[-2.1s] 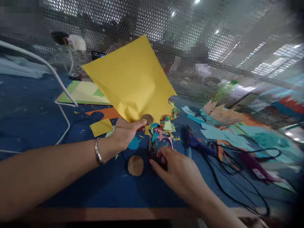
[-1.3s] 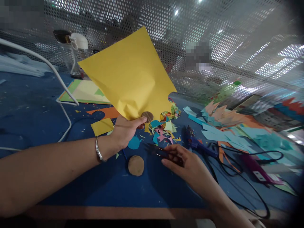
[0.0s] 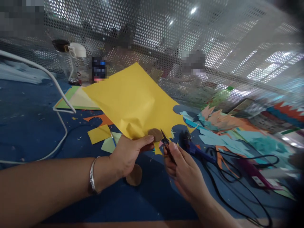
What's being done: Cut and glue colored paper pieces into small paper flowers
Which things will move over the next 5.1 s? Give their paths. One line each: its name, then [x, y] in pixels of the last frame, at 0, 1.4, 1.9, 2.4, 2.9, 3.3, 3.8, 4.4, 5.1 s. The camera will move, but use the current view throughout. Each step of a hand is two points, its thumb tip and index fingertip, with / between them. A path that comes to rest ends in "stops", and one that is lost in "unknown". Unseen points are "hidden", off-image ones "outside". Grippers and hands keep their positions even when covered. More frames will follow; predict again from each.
large yellow paper sheet: [134, 103] [155, 99] [157, 103] [160, 107] [161, 110] [165, 110] [164, 112] [150, 114] [159, 121]
small brown cardboard circle: [155, 135] [155, 135] [155, 135] [154, 135] [154, 136] [154, 136] [155, 138] [151, 135] [157, 141]
left hand: [157, 135]/[153, 129] [156, 134]/[153, 124] [156, 134]/[151, 124] [155, 135]/[148, 124] [155, 136]/[150, 124] [156, 136]/[147, 128] [156, 137]/[149, 125] [152, 133]/[144, 132] [158, 139]/[152, 130]
right hand: [170, 141]/[165, 154] [170, 144]/[167, 156] [168, 144]/[167, 156] [168, 144]/[167, 156] [169, 144]/[166, 156] [169, 143]/[165, 157] [169, 144]/[167, 156] [171, 147]/[168, 162] [171, 144]/[170, 158]

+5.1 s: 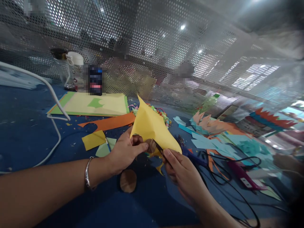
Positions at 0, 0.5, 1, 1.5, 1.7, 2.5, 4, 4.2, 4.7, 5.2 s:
large yellow paper sheet: [152, 127] [151, 125] [154, 127] [154, 127] [154, 127] [154, 126] [157, 133] stops
small brown cardboard circle: [151, 146] [151, 146] [150, 147] [150, 147] [150, 146] [149, 144] [146, 141] [148, 142] stops
dark thread snips: [161, 151] [160, 148] [161, 148] [161, 147] [161, 146] [159, 139] [157, 143] stops
left hand: [151, 144]/[146, 135] [153, 143]/[147, 128] [152, 144]/[145, 126] [152, 145]/[147, 126] [151, 144]/[146, 125] [152, 143]/[143, 131] [152, 141]/[141, 132] [153, 143]/[143, 132] stops
right hand: [164, 148]/[163, 163] [164, 147]/[166, 162] [164, 146]/[169, 161] [165, 146]/[169, 160] [164, 144]/[169, 159] [150, 144]/[154, 147] [160, 142]/[161, 155] stops

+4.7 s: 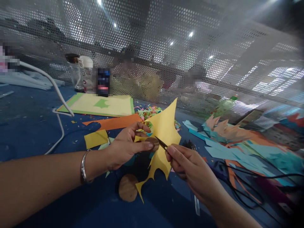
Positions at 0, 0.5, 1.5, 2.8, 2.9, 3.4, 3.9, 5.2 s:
large yellow paper sheet: [164, 132] [164, 132] [162, 143] [161, 145] [153, 138] stops
small brown cardboard circle: [152, 144] [153, 143] [151, 144] [148, 146] [148, 146] [148, 157] [152, 150] [150, 143]
dark thread snips: [163, 145] [163, 144] [163, 147] [160, 148] [160, 147] [167, 150] [172, 143] [160, 145]
left hand: [158, 145]/[149, 132] [158, 145]/[148, 132] [156, 145]/[149, 128] [154, 149]/[149, 128] [154, 149]/[149, 129] [156, 161]/[155, 132] [164, 152]/[151, 149] [158, 143]/[155, 144]
right hand: [167, 145]/[168, 161] [168, 144]/[169, 162] [165, 147]/[172, 164] [162, 148]/[169, 164] [162, 147]/[169, 163] [154, 154]/[158, 157] [156, 149]/[162, 151] [163, 146]/[164, 158]

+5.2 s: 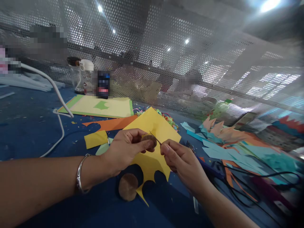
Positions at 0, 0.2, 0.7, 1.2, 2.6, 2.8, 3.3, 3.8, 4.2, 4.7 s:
left hand: [157, 141]/[154, 142] [157, 142]/[155, 143] [158, 143]/[156, 145] [157, 142]/[152, 145] [156, 146]/[151, 151] [157, 147]/[153, 151] [157, 146]/[150, 147] [157, 146]/[150, 149] [157, 148]/[152, 150] [156, 148]/[154, 150]
right hand: [162, 144]/[163, 157] [162, 144]/[165, 158] [163, 143]/[165, 158] [164, 144]/[167, 159] [164, 145]/[170, 159] stops

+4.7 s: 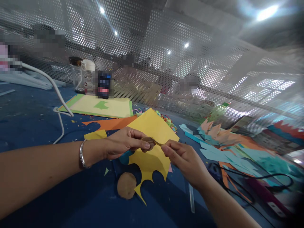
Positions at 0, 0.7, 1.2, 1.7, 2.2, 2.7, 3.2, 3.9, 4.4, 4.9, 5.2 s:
large yellow paper sheet: [152, 136] [152, 136] [152, 136] [152, 136] [152, 136] [151, 142] [136, 108] [124, 119] stops
small brown cardboard circle: [148, 142] [149, 143] [145, 138] [159, 181] [146, 180] [144, 173] stops
dark thread snips: [160, 144] [159, 142] [161, 138] [161, 137] [161, 136] [164, 135] [164, 136] [155, 154] [155, 156] [154, 155] [158, 161]
yellow paper circle: hidden hidden hidden [150, 194] [137, 195] stops
blue paper circle: [124, 158] [124, 158] [124, 158] [124, 158] [124, 158] [124, 158] [124, 158] [124, 158] [125, 163] [138, 142] [145, 147]
left hand: [155, 147]/[152, 150] [155, 149]/[154, 150] [154, 143]/[147, 143] [164, 186]/[141, 190] [152, 184]/[145, 178] [134, 128]/[131, 126] [116, 110]/[114, 108] [132, 137]/[130, 130] [128, 159]/[128, 155] [140, 138]/[138, 133] [146, 141]/[144, 137]
right hand: [161, 145]/[168, 159] [162, 144]/[167, 157] [163, 141]/[167, 153] [163, 141]/[167, 151] [163, 140]/[166, 150] [165, 139]/[168, 148] [166, 138]/[169, 147] [153, 156]/[160, 161] [152, 159]/[161, 164] [154, 157]/[162, 157] [152, 155]/[151, 150]

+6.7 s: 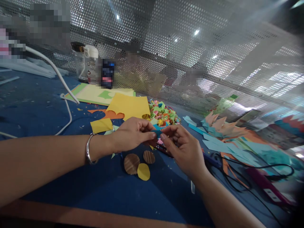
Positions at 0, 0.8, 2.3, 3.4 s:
left hand: [159, 136]/[157, 138] [156, 141]/[152, 143] [154, 132]/[149, 129] [165, 141]/[162, 134]
right hand: [160, 135]/[162, 134] [157, 139]/[157, 143] [161, 138]/[161, 138] [162, 137]/[162, 139]

